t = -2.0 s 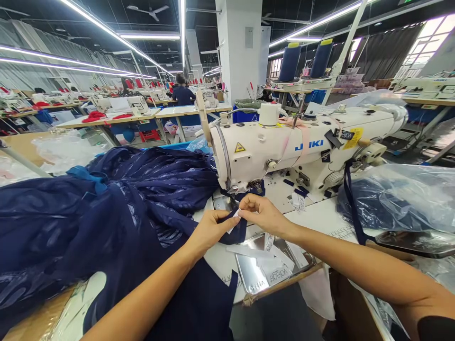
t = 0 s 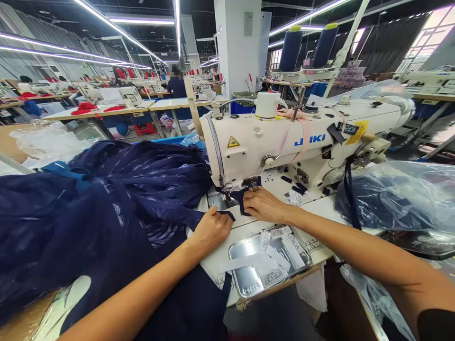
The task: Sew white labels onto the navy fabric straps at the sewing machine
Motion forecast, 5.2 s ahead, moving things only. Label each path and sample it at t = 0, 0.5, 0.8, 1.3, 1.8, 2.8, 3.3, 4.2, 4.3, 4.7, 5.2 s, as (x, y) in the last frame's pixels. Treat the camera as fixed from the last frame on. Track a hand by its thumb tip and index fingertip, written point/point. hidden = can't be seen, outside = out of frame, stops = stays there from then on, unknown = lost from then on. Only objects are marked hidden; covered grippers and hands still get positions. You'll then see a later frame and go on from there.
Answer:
navy garment piece with straps: (186, 289) (187, 289) (186, 291) (188, 296) (186, 289) (192, 288) (191, 285) (187, 281) stops
small navy fabric scrap: (242, 197) (256, 185) stops
left hand: (225, 219)/(226, 224) (228, 218)/(229, 216) (228, 219)/(230, 218) (227, 221)/(227, 224) (224, 221)/(227, 225) (227, 215)/(231, 219) (228, 212)/(228, 216) (207, 207)/(213, 207) (207, 207)/(213, 206) (210, 205)/(216, 200) (227, 209)/(227, 212)
right hand: (245, 210)/(248, 214) (236, 209)/(239, 215) (236, 209)/(238, 216) (240, 219)/(233, 220) (244, 208)/(235, 207) (244, 202)/(232, 201) (242, 200)/(232, 199) (242, 204)/(232, 205) (241, 204)/(232, 205) (237, 207)/(232, 207) (240, 207)/(233, 210)

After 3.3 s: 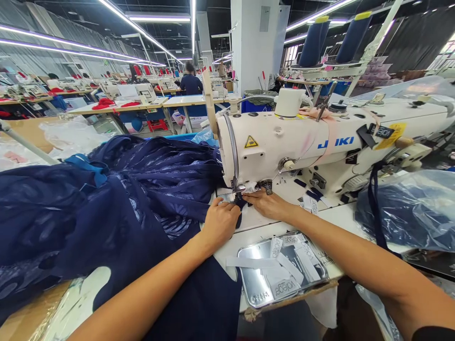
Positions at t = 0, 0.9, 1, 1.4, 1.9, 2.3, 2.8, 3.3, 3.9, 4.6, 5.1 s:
navy garment piece with straps: (198, 284) (194, 279) (194, 279) (196, 276) (198, 278) (196, 276) (198, 274) (196, 277) (198, 280) (199, 272) (197, 273)
small navy fabric scrap: (271, 188) (271, 188) (271, 188) (271, 188) (271, 188) (271, 188) (271, 188) (271, 188) (271, 188) (252, 203) (250, 205)
left hand: (238, 213)/(237, 217) (216, 206)/(222, 206) (216, 206)/(222, 206) (220, 205)/(225, 200) (237, 210)/(236, 212) (232, 212)/(238, 211) (229, 214)/(240, 211) (228, 212)/(238, 206) (230, 208)/(230, 204) (226, 203)/(232, 196) (228, 200)/(232, 193)
right hand: (253, 202)/(242, 199) (252, 206)/(241, 205) (252, 206)/(241, 206) (247, 208)/(241, 208) (250, 209)/(243, 211) (251, 211)/(243, 212) (251, 209)/(242, 210) (248, 209)/(241, 207) (245, 207)/(242, 196) (248, 213)/(248, 209) (243, 218)/(245, 207)

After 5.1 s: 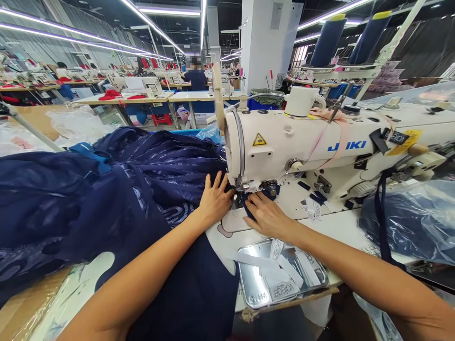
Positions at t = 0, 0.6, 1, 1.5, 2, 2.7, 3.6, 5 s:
navy garment piece with straps: (196, 269) (192, 280) (146, 296) (146, 296) (163, 309) hidden hidden hidden
navy garment piece with straps: hidden hidden hidden hidden hidden (176, 291) (179, 273) (157, 296)
small navy fabric scrap: (252, 205) (250, 198) (250, 198) (261, 192) stops
white label: hidden hidden hidden hidden hidden hidden (289, 252) (234, 226)
left hand: (230, 198)/(235, 192) (228, 206)/(232, 200) (98, 257)/(108, 243) (130, 262)/(155, 252) (141, 282)/(161, 270) (238, 216)/(229, 219) (249, 214)/(246, 216) (247, 223)/(242, 225)
right hand: (244, 217)/(246, 206) (255, 205)/(250, 197) (256, 207)/(251, 198) (259, 220)/(253, 214) (257, 237)/(253, 239) (280, 266)/(278, 263) (306, 273)/(311, 280) (251, 225)/(244, 221)

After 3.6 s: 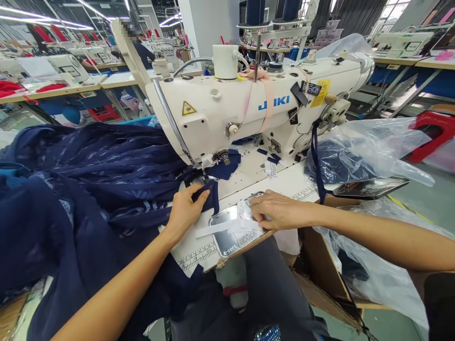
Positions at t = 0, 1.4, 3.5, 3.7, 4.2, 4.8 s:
navy garment piece with straps: (146, 260) (118, 285) hidden hidden hidden (128, 283)
white label: (249, 210) (189, 202) hidden hidden hidden (198, 190)
left hand: (208, 190)/(209, 193) (197, 196)/(198, 199) unknown
right hand: (263, 222)/(266, 225) (205, 197)/(198, 196) unknown

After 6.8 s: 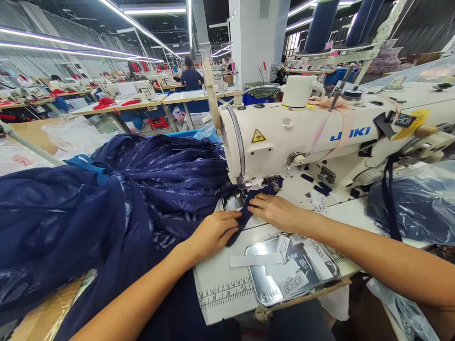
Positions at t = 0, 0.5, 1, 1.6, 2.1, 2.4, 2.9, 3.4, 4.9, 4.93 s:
navy garment piece with straps: (167, 270) (181, 268) (184, 270) (187, 269) (180, 270) (184, 271) (186, 269) (183, 270) (193, 278) (192, 278)
left hand: (236, 229)/(240, 232) (246, 218)/(248, 221) (245, 214)/(248, 218) (248, 211)/(249, 213) (215, 208)/(230, 199) (221, 213)/(233, 206) (217, 210)/(231, 205) (214, 200)/(225, 195) (243, 210)/(244, 209) (242, 210)/(244, 209)
right hand: (261, 212)/(249, 214) (260, 204)/(247, 201) (260, 202)/(247, 200) (259, 198)/(247, 196) (254, 207)/(249, 199) (258, 204)/(249, 198) (258, 203)/(248, 200) (253, 208)/(244, 206) (257, 208)/(248, 211) (257, 208)/(248, 211)

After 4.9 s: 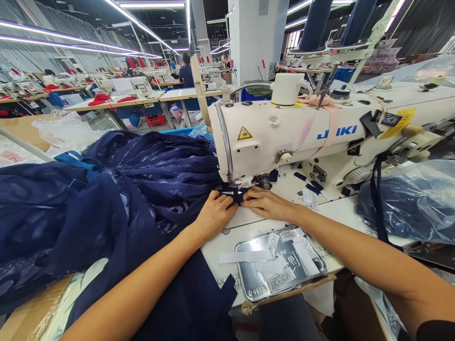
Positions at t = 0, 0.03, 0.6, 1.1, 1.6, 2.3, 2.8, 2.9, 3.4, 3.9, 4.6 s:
navy garment piece with straps: (181, 275) (181, 275) (176, 272) (177, 264) (177, 266) (180, 270) (177, 268) (179, 269) (183, 270) (178, 282) (164, 293)
small navy fabric scrap: (270, 178) (270, 178) (270, 178) (270, 178) (270, 178) (270, 178) (244, 194) (245, 195) (243, 196) (244, 195) (247, 194)
left hand: (234, 208)/(236, 208) (234, 208)/(236, 208) (224, 210)/(234, 208) (223, 209)/(235, 206) (223, 206)/(233, 200) (222, 202)/(224, 196) (223, 198)/(228, 191) (223, 198)/(228, 191) (225, 195)/(228, 187) (223, 205)/(226, 201) (211, 206)/(214, 202)
right hand: (248, 206)/(239, 209) (248, 206)/(239, 210) (248, 206)/(240, 207) (248, 207)/(240, 206) (245, 207)/(238, 202) (243, 205)/(243, 192) (249, 207)/(249, 205) (249, 207)/(249, 205) (241, 212)/(244, 204) (249, 202)/(244, 194) (253, 203)/(247, 196)

